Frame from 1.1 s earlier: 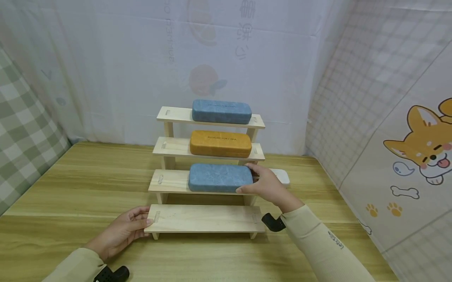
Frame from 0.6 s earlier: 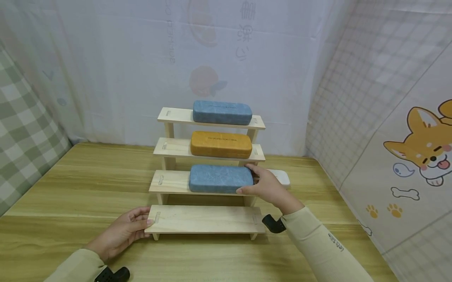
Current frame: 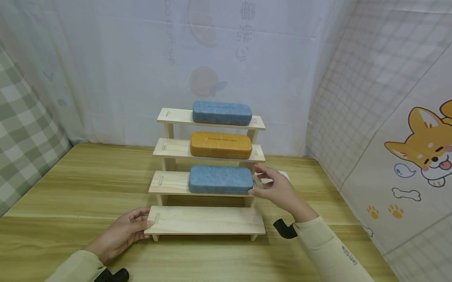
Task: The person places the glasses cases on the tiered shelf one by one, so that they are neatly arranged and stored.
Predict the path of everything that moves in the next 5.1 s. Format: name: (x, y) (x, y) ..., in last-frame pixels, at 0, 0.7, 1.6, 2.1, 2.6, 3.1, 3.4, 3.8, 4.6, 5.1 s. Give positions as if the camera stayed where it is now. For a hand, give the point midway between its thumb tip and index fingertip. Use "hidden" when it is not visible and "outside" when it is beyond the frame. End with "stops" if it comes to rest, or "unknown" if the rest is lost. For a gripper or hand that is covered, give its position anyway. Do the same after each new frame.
right hand: (256, 179) (280, 175) (285, 175) (285, 177) (286, 179) (286, 180) (285, 180) (284, 181) (288, 179) (296, 180)

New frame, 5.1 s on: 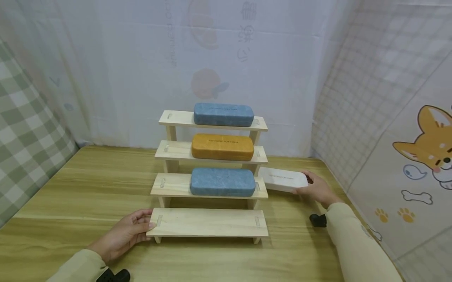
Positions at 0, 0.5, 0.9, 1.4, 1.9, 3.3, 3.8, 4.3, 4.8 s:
white glasses case: (283, 180) (294, 181) (300, 184) (311, 187) (311, 197) (267, 220) (250, 217) (237, 218) (226, 218)
right hand: (300, 182) (312, 184) (321, 188) (334, 192) (334, 201) (292, 222) (274, 220) (262, 219) (249, 220)

